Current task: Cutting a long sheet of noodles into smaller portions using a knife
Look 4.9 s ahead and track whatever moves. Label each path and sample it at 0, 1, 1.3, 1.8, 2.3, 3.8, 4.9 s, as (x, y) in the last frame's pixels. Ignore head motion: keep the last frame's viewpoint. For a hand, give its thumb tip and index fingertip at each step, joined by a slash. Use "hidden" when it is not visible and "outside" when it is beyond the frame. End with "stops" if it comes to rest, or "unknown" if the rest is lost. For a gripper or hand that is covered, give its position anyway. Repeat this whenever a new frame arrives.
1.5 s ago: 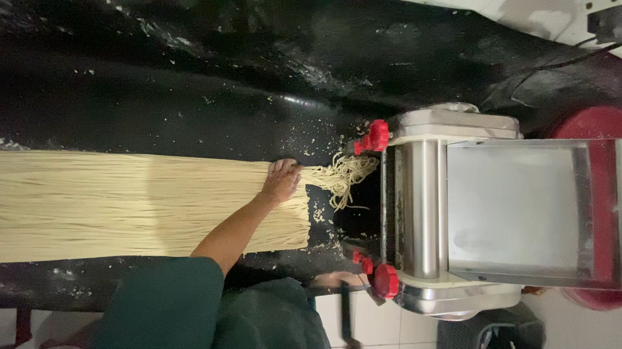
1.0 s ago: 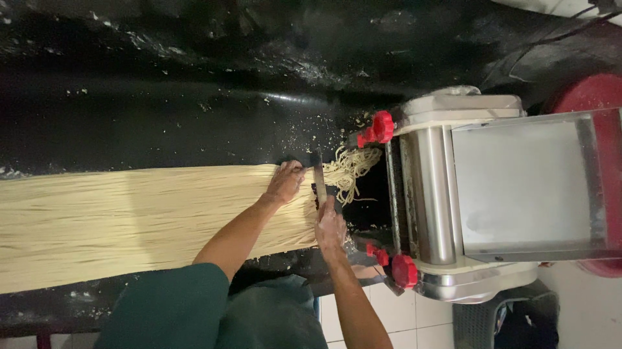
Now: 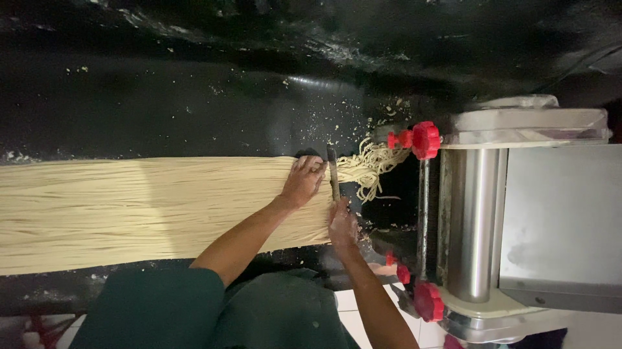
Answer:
long-bladed knife: (334, 179) (359, 197) (338, 226) (355, 271) hidden (312, 216) (296, 194)
left hand: (322, 176)/(328, 166) (311, 203)/(319, 183) (316, 262)/(329, 229) (323, 248)/(341, 222) (286, 263)/(294, 240) (284, 184)/(285, 166) (287, 186)/(291, 166)
right hand: (332, 207)/(338, 205) (353, 224)/(353, 224) (337, 253)/(348, 243) (350, 298)/(351, 286) (444, 279)/(449, 281) (311, 245)/(316, 237) (293, 226)/(302, 212)

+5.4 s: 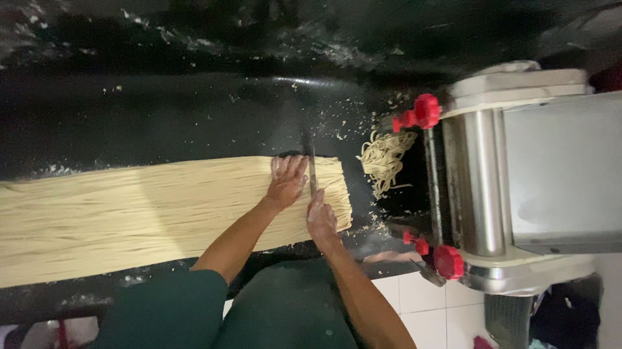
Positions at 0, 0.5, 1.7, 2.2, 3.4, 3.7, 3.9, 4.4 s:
long-bladed knife: (312, 174) (313, 171) (316, 218) (315, 209) (325, 280) (288, 215) (279, 193) (277, 184)
left hand: (305, 178)/(307, 159) (305, 179)/(307, 159) (307, 238)/(307, 218) (306, 248)/(309, 225) (304, 226)/(296, 202) (268, 177)/(266, 158) (270, 177)/(269, 162) (269, 184)/(267, 163)
right hand: (314, 207)/(320, 195) (311, 204)/(317, 194) (317, 248)/(323, 238) (312, 243)/(319, 231) (327, 312)/(332, 309) (286, 248)/(293, 240) (277, 224)/(284, 214) (275, 215)/(282, 207)

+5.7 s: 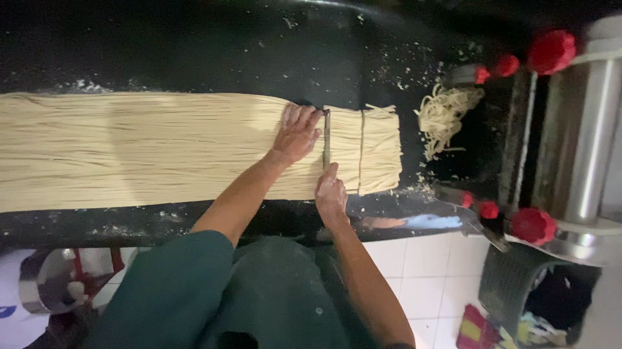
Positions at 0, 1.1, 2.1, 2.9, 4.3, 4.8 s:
long-bladed knife: (327, 143) (327, 173) (322, 202) (284, 136) (284, 129) (284, 143)
left hand: (319, 132)/(321, 113) (310, 147)/(314, 122) (311, 195)/(312, 162) (276, 122)/(278, 103) (277, 125)/(279, 106) (274, 134)/(276, 115)
right hand: (323, 181)/(329, 172) (323, 211)/(328, 206) (319, 231)/(325, 228) (277, 171)/(285, 162) (283, 162)/(289, 156) (280, 178)/(287, 169)

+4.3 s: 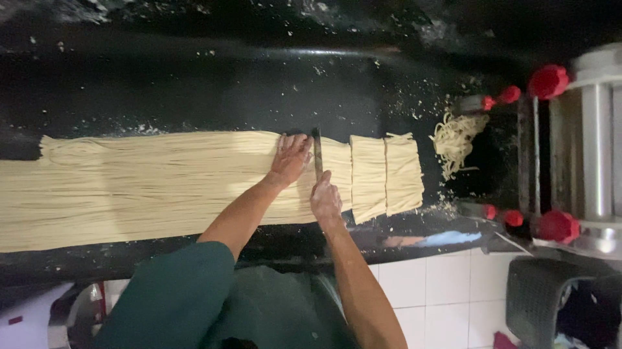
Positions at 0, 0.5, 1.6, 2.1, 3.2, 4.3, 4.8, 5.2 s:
long-bladed knife: (318, 157) (317, 169) (318, 215) (317, 231) (277, 162) (280, 159) (277, 177) (280, 212)
left hand: (310, 154)/(311, 138) (309, 162)/(310, 146) (308, 231)/(311, 200) (308, 212)/(307, 182) (267, 164)/(268, 142) (272, 159)/(274, 142) (270, 164)/(271, 150) (264, 215)/(268, 189)
right hand: (319, 186)/(323, 181) (315, 202)/(320, 193) (314, 244)/(319, 244) (315, 259)/(318, 258) (274, 196)/(283, 186) (278, 191)/(284, 183) (274, 207)/(281, 202) (277, 244)/(284, 239)

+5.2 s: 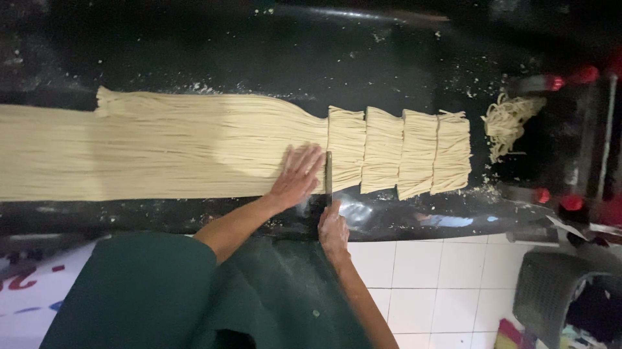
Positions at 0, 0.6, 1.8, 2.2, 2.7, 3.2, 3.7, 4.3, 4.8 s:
long-bladed knife: (329, 181) (327, 206) (292, 127) (291, 126) (293, 121) (291, 148) (292, 149) (288, 154) (289, 179)
left hand: (318, 182)/(325, 155) (315, 188)/(318, 154) (282, 132)/(286, 110) (283, 126)/(285, 108) (285, 127)/(286, 108) (284, 133)/(285, 116) (273, 159)/(278, 132) (274, 198)/(277, 169) (278, 193)/(278, 160)
right hand: (326, 211)/(331, 208) (324, 233)/(326, 236) (288, 160)/(293, 157) (287, 161)/(293, 156) (288, 153)/(295, 148) (286, 182)/(292, 178) (290, 179)/(297, 175) (285, 190)/(292, 184) (284, 208)/(290, 206)

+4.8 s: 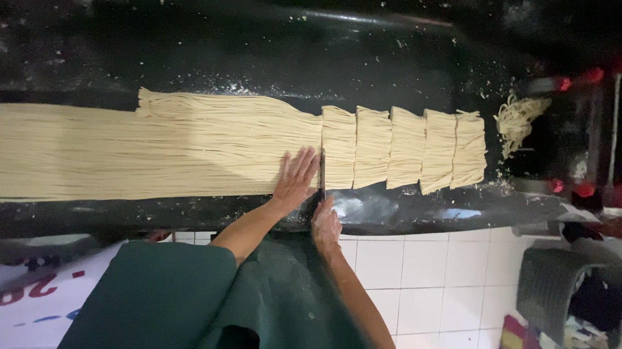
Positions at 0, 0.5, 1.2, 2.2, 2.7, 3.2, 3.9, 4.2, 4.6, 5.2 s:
long-bladed knife: (324, 177) (326, 225) (290, 125) (292, 117) (289, 143) (291, 145) (288, 172) (286, 175) (285, 174) (286, 227)
left hand: (315, 190)/(319, 157) (315, 180)/(314, 144) (278, 133)/(281, 114) (282, 127)/(284, 110) (283, 134)/(284, 122) (257, 140)/(258, 115) (268, 199)/(273, 163) (269, 189)/(276, 157) (273, 186)/(277, 154) (281, 191)/(275, 154)
right hand: (320, 205)/(324, 204) (326, 253)/(332, 255) (287, 156)/(289, 151) (285, 147)/(290, 143) (281, 174)/(291, 170) (287, 173)/(299, 167) (284, 203)/(290, 203) (279, 204)/(285, 204) (277, 204)/(282, 205) (285, 257)/(290, 257)

